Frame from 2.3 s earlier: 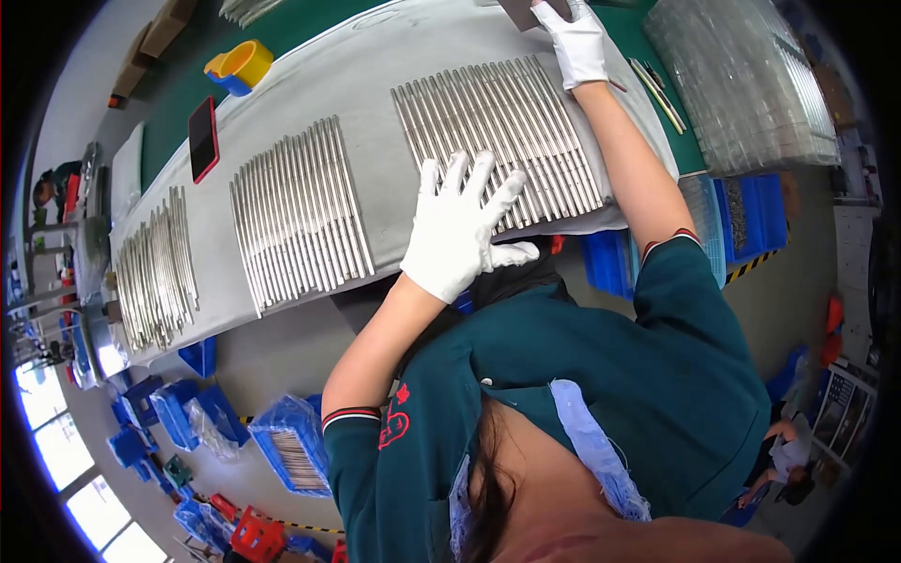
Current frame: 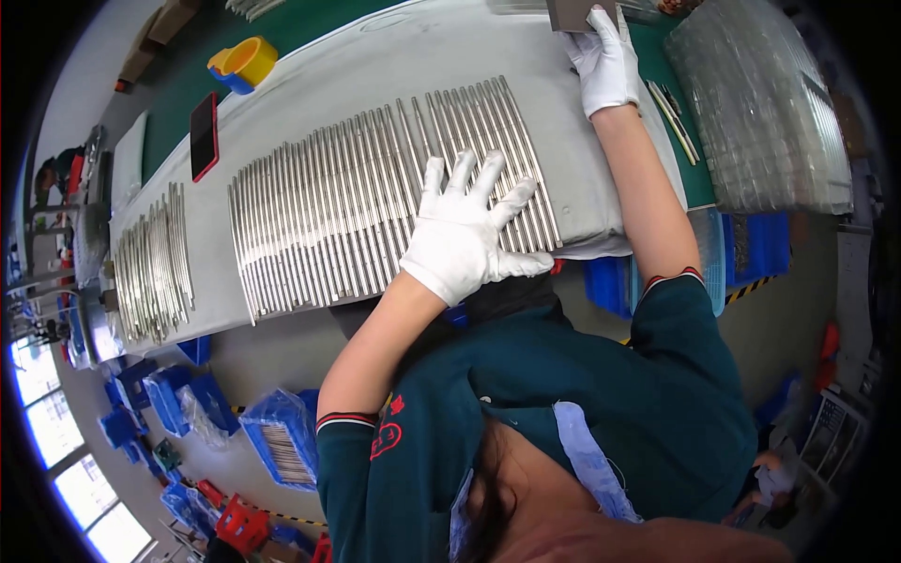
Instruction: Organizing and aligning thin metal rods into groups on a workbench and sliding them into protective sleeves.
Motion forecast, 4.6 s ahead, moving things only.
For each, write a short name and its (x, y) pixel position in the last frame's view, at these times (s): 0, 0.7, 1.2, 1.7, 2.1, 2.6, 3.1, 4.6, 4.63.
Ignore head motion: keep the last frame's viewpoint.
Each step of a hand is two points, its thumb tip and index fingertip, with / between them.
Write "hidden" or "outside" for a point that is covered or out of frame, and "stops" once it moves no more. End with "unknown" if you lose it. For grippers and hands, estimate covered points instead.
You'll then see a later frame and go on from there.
dark gray sanding block: (579, 13) (576, 11) (482, 39) (446, 110) (438, 113) (483, 87) (458, 105) (433, 111) (438, 109)
thin metal rod: hidden hidden hidden (460, 202) (465, 200) (471, 187) (469, 190) (459, 196) (458, 196)
left hand: (542, 266)/(525, 179) (516, 271)/(492, 187) (479, 263)/(479, 208) (504, 269)/(478, 233) (513, 268)/(484, 232) (503, 257)/(489, 225) (495, 253)/(491, 226) (512, 265)/(489, 237) (510, 266)/(487, 238)
right hand: (591, 8)/outside (589, 7)/outside (502, 54)/(508, 13) (474, 115)/(439, 80) (470, 116)/(435, 83) (509, 93)/(477, 57) (489, 110)/(453, 74) (461, 119)/(430, 80) (470, 113)/(436, 76)

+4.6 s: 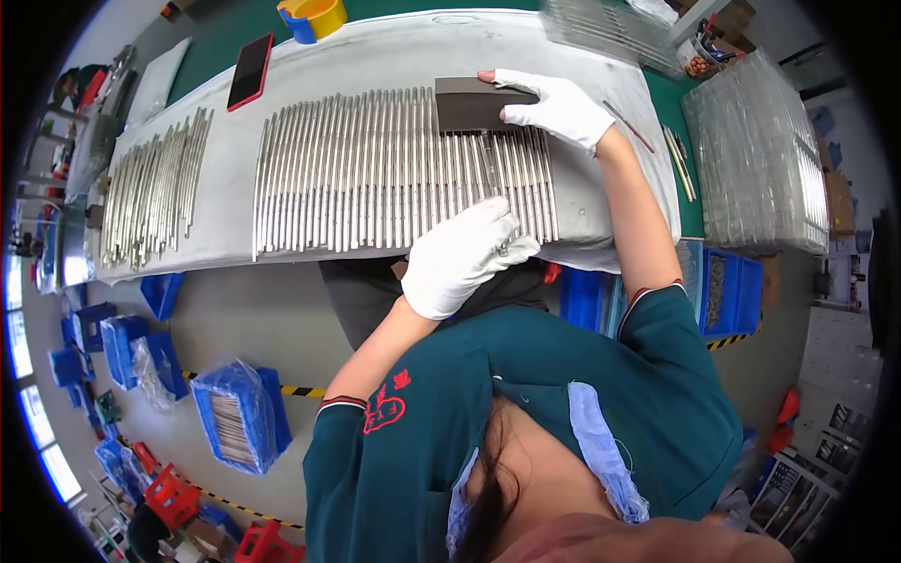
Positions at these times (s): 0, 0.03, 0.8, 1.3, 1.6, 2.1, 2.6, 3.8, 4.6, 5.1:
dark gray sanding block: (481, 106) (487, 105) (535, 72) (503, 97) (496, 102) (556, 22) (572, 29) (594, 34) (600, 31) (594, 27)
row of thin metal rods: (401, 170) (401, 170) (401, 170) (401, 170) (401, 170) (401, 170) (400, 171) (432, 170) stops
left hand: (528, 252)/(513, 222) (526, 252)/(512, 221) (516, 246)/(504, 223) (507, 243)/(507, 224) (508, 244)/(501, 227) (508, 265)/(502, 214) (526, 275)/(515, 205) (530, 276)/(524, 190) (385, 189)/(334, 138) (413, 208)/(363, 155)
right hand: (506, 118)/(485, 79) (515, 115)/(493, 77) (552, 91)/(542, 47) (526, 107)/(502, 67) (523, 114)/(496, 75) (567, 39)/(588, 23) (584, 38)/(591, 28) (601, 42)/(612, 34) (606, 43)/(612, 35) (598, 43)/(609, 34)

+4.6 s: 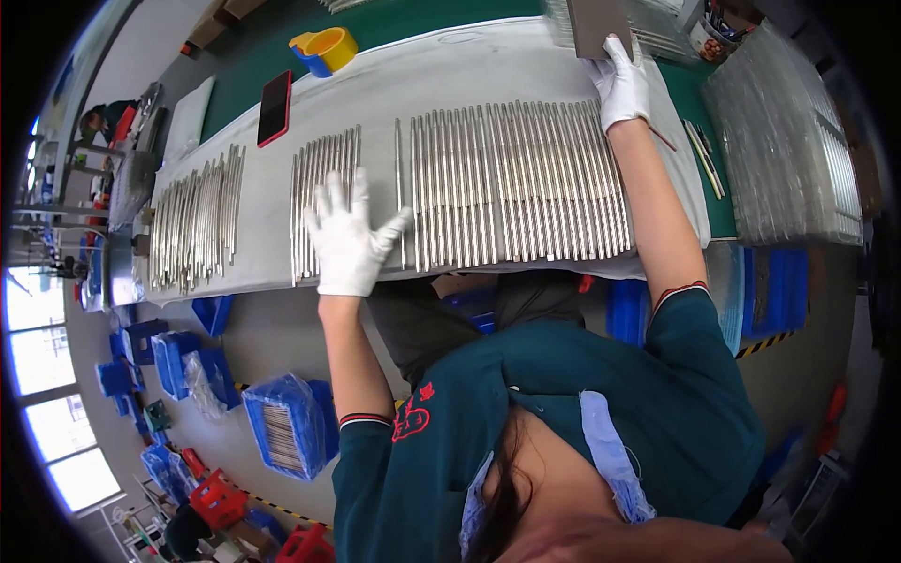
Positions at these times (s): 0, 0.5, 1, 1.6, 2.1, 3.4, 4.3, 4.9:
dark gray sanding block: (600, 25) (593, 22) (590, 23) (572, 27) (602, 25) (602, 24) (628, 38) (627, 40)
left hand: (409, 214)/(355, 169) (437, 229)/(386, 182) (369, 209)/(325, 185) (366, 192)/(335, 187) (435, 224)/(399, 171) (477, 222)/(436, 161) (544, 255)/(531, 182) (604, 268)/(608, 194)
right hand: (607, 37)/(613, 27) (599, 38)/(611, 26) (599, 36)/(607, 26) (579, 41)/(597, 25) (609, 41)/(619, 33) (610, 37)/(616, 29) (639, 41)/(642, 32) (643, 38)/(643, 29)

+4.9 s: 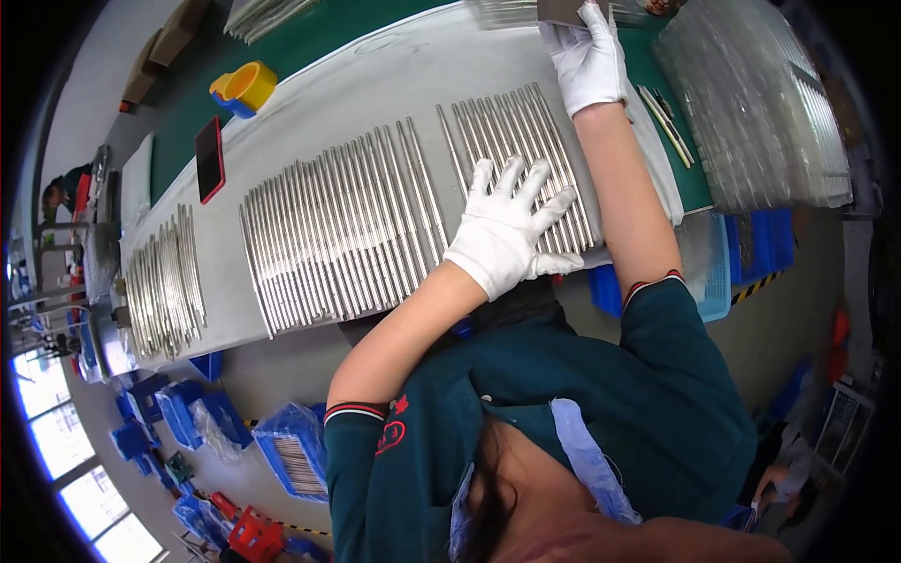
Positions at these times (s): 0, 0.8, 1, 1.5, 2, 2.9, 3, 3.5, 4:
dark gray sanding block: (567, 10) (575, 10) (525, 18) (429, 50) hidden hidden hidden hidden (441, 35)
row of thin metal rods: (410, 208) (395, 211) (387, 216) (390, 214) (401, 215) (399, 214) (392, 216) (387, 215) (381, 216)
left hand: (573, 266)/(567, 186) (570, 279)/(558, 192) (541, 292)/(524, 209) (406, 310)/(356, 265) (403, 298)/(354, 266) (401, 293)/(361, 263) (402, 297)/(363, 266) (353, 316)/(299, 299) (321, 320)/(272, 313)
right hand: (585, 6)/outside (595, 1)/outside (537, 1)/outside (437, 41)/outside (441, 167)/(408, 124) (433, 178)/(396, 139) (429, 182)/(394, 137) (411, 187)/(369, 150) (347, 213)/(310, 183)

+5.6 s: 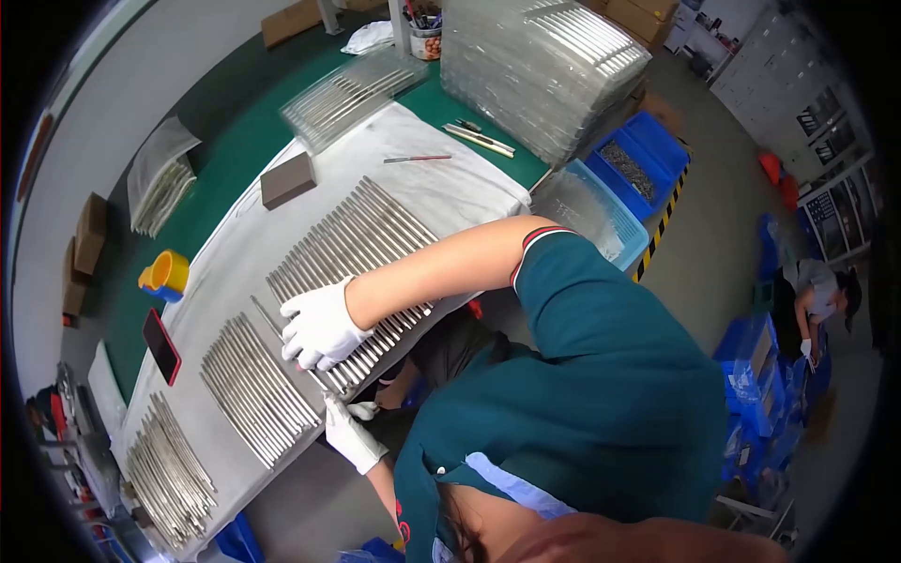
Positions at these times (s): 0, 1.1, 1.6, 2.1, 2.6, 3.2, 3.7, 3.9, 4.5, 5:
dark gray sanding block: (287, 180) (287, 180) (277, 190) (338, 273) (338, 274) (339, 275) (338, 274) (337, 274) (309, 347) (300, 336)
row of thin metal rods: (321, 307) (316, 326) stops
thin metal rod: (291, 349) (327, 389) (354, 397) (353, 403) (351, 414) (354, 418) (346, 403) (346, 402) (349, 385) (350, 381)
left hand: (324, 394)/(344, 388) (337, 399)/(357, 396) (355, 406)/(372, 402) (346, 408)/(362, 396) (337, 412)/(351, 404) (338, 418)/(354, 408) (352, 404)/(364, 402) (353, 402)/(364, 400) (357, 390)/(370, 385) (359, 388)/(367, 383)
right hand: (322, 366)/(308, 365) (272, 269)/(246, 241) (292, 197)/(277, 168) (381, 281)/(334, 254) unknown

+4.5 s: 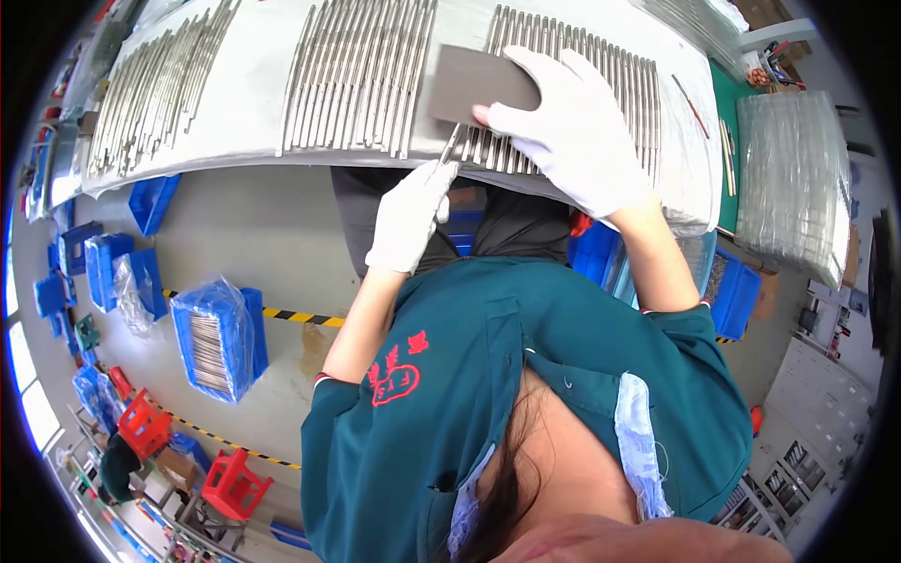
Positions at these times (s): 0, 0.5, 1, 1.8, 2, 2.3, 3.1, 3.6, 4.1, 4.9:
dark gray sanding block: (484, 89) (484, 73) (579, 106) (444, 83) (481, 107) (504, 108) (454, 77) (479, 80) (664, 71) (692, 112)
thin metal rod: (445, 156) (449, 155) (442, 155) (443, 153) (445, 156) (448, 157) (458, 155) (454, 156) (289, 78) (451, 85)
left hand: (450, 169)/(458, 178) (454, 170)/(456, 173) (439, 159)/(450, 173) (431, 161)/(448, 168) (439, 167)/(455, 174) (451, 175)/(451, 171) (461, 194)/(467, 170) (465, 180)/(467, 176) (374, 61)/(371, 38) (410, 153)/(421, 166)
right hand: (517, 126)/(485, 106) (526, 116)/(491, 87) (602, 153)/(593, 98) (484, 114)/(443, 97) (521, 136)/(478, 114) (544, 141)/(505, 119) (496, 112)/(456, 86) (514, 111)/(480, 89) (654, 109)/(678, 68) (674, 132)/(705, 109)

